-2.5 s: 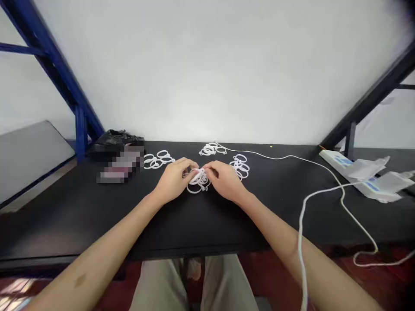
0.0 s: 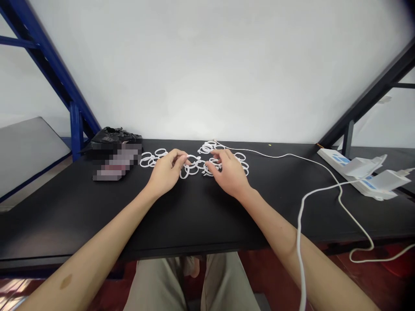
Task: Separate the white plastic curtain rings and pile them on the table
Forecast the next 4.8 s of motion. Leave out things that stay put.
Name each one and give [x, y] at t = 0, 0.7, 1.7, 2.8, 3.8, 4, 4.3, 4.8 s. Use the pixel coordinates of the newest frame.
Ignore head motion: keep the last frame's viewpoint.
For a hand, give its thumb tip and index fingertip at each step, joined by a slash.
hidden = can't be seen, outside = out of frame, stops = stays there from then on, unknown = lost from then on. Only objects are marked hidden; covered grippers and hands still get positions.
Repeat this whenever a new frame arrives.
bunch of white curtain rings: [198, 168] [203, 167] [203, 170] [201, 166] [207, 168] [206, 166] [209, 167] [210, 165]
white curtain ring: hidden hidden [200, 168] [172, 160] hidden hidden hidden hidden
white curtain ring: hidden hidden hidden hidden [196, 169] [182, 156] [160, 153] hidden
left hand: [186, 155]/[188, 160] [201, 174]/[194, 174] [204, 174]/[202, 163] [176, 164]/[184, 148] [200, 175]/[200, 164] [187, 160]/[182, 149] [166, 154]/[158, 145] [191, 167]/[193, 158]
right hand: [208, 163]/[210, 154] [207, 163]/[206, 161] [208, 160]/[207, 164] [196, 176]/[191, 172] [202, 166]/[198, 166] [203, 167]/[203, 159] [204, 171]/[205, 164] [208, 171]/[206, 168]

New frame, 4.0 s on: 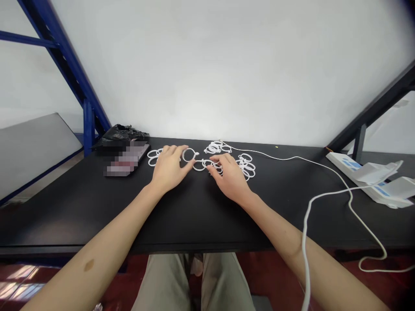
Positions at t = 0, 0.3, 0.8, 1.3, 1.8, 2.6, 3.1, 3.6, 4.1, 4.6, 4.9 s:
bunch of white curtain rings: [213, 166] [216, 167] [217, 165] [224, 164] [221, 163] stops
white curtain ring: [189, 155] [167, 151] hidden hidden hidden hidden hidden hidden hidden hidden hidden
white curtain ring: [199, 165] [199, 165] [199, 165] [197, 169] [201, 168] [205, 171] [202, 163] [163, 154] hidden hidden hidden
left hand: [193, 159]/[189, 148] [174, 153]/[165, 143] [198, 166]/[199, 157] [199, 173]/[196, 174] [203, 169]/[205, 173] [208, 177]/[208, 176] [201, 167]/[201, 168] [172, 162]/[169, 163] [203, 174]/[203, 172] [197, 171]/[199, 176] [197, 170]/[199, 175]
right hand: [210, 166]/[209, 159] [210, 170]/[211, 164] [214, 170]/[212, 168] [216, 169]/[215, 168] [212, 160]/[210, 159] [210, 166]/[210, 170] [207, 166]/[208, 159] [210, 173]/[209, 169] [210, 172]/[207, 174] [211, 171]/[210, 168] [214, 165]/[212, 160]

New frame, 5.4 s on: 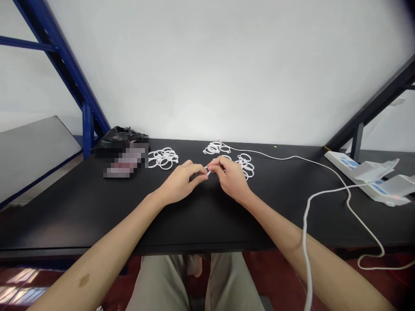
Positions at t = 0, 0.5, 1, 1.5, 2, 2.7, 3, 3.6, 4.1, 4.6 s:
bunch of white curtain rings: [222, 160] [221, 166] [221, 164] [218, 164] [205, 169] [200, 164] [203, 168] [211, 165] [205, 165] [205, 165]
white curtain ring: [205, 170] [162, 158] hidden hidden hidden hidden hidden hidden hidden hidden
left hand: [207, 177]/[207, 178] [166, 157]/[164, 158] [158, 163]/[158, 162] [189, 170]/[192, 173] [199, 176]/[200, 176] [194, 171]/[195, 173] [198, 175]/[202, 178] [196, 171]/[197, 174] [201, 176]/[203, 178] [203, 178]/[204, 179]
right hand: [212, 164]/[209, 168] [214, 165]/[213, 164] [218, 169]/[218, 167] [218, 169]/[217, 168] [208, 171]/[205, 170] [214, 171]/[211, 165] [206, 176]/[204, 167] [213, 167]/[217, 171] [204, 170]/[202, 171] [208, 167]/[208, 172]

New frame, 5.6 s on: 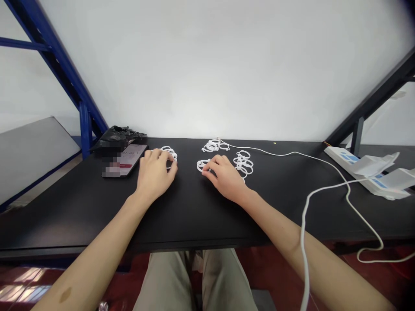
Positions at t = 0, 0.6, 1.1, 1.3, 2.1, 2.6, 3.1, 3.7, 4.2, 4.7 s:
bunch of white curtain rings: [204, 166] [201, 165] [202, 166] [203, 165] [205, 165] [213, 161] hidden hidden hidden hidden
white curtain ring: hidden hidden hidden hidden [200, 165] [193, 162] [200, 169] [202, 172] [173, 152] [160, 155]
left hand: [175, 162]/[173, 162] [198, 172]/[199, 174] [196, 170]/[199, 172] [197, 169]/[199, 171] [197, 170]/[198, 173] [195, 170]/[195, 173] [199, 177]/[200, 178] [200, 179]/[203, 178] [175, 157]/[177, 156] [162, 156]/[165, 153]
right hand: [205, 172]/[204, 172] [204, 165]/[206, 159] [212, 168]/[202, 166] [201, 177]/[198, 171] [206, 169]/[208, 172] [211, 166]/[214, 171] [207, 162]/[208, 159] [206, 165]/[203, 170] [208, 165]/[209, 164] [209, 170]/[207, 171]

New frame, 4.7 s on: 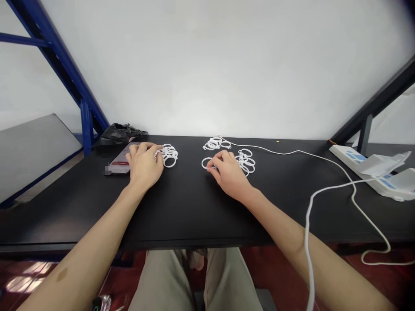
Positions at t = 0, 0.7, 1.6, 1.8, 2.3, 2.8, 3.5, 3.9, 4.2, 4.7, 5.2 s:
white curtain ring: [207, 163] [200, 169] [154, 150] hidden hidden hidden hidden hidden hidden hidden hidden
white curtain ring: hidden hidden [219, 163] [219, 163] [219, 162] [202, 161] [199, 164] [200, 168] [200, 170] [200, 170] [159, 154]
left hand: [162, 154]/[165, 151] [199, 176]/[199, 180] [158, 155]/[159, 154] [161, 158]/[161, 156] [164, 161]/[165, 163] [194, 170]/[196, 169] [198, 173]/[199, 179] [200, 175]/[200, 182] [200, 177]/[201, 182] [200, 176]/[201, 180] [170, 161]/[174, 160]
right hand: [209, 169]/[207, 170] [204, 166]/[201, 166] [221, 158]/[223, 162] [232, 154]/[231, 158] [217, 167]/[218, 165] [206, 169]/[204, 168] [203, 168]/[202, 157] [205, 168]/[202, 171] [206, 168]/[201, 171] [205, 169]/[200, 172] [232, 158]/[237, 157]

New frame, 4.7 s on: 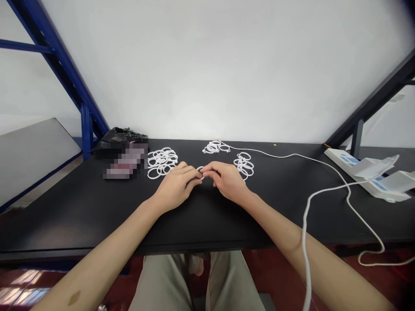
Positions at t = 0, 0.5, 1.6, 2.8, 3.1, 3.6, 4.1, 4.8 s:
white curtain ring: [201, 173] [160, 157] hidden hidden hidden hidden hidden hidden
white curtain ring: hidden hidden [198, 167] [188, 161] [158, 156] hidden hidden hidden
white curtain ring: hidden hidden hidden hidden hidden [241, 163] [214, 157] [201, 172]
left hand: [200, 179]/[202, 183] [171, 164]/[174, 164] [199, 172]/[198, 176] [189, 166]/[188, 167] [168, 164]/[167, 163] [169, 164]/[168, 163] [190, 171]/[193, 167] [200, 178]/[201, 181]
right hand: [206, 172]/[201, 175] [231, 161]/[237, 160] [202, 175]/[203, 170] [204, 170]/[203, 164] [226, 155]/[229, 149] [236, 164]/[239, 162] [219, 164]/[215, 159] [206, 170]/[204, 173]

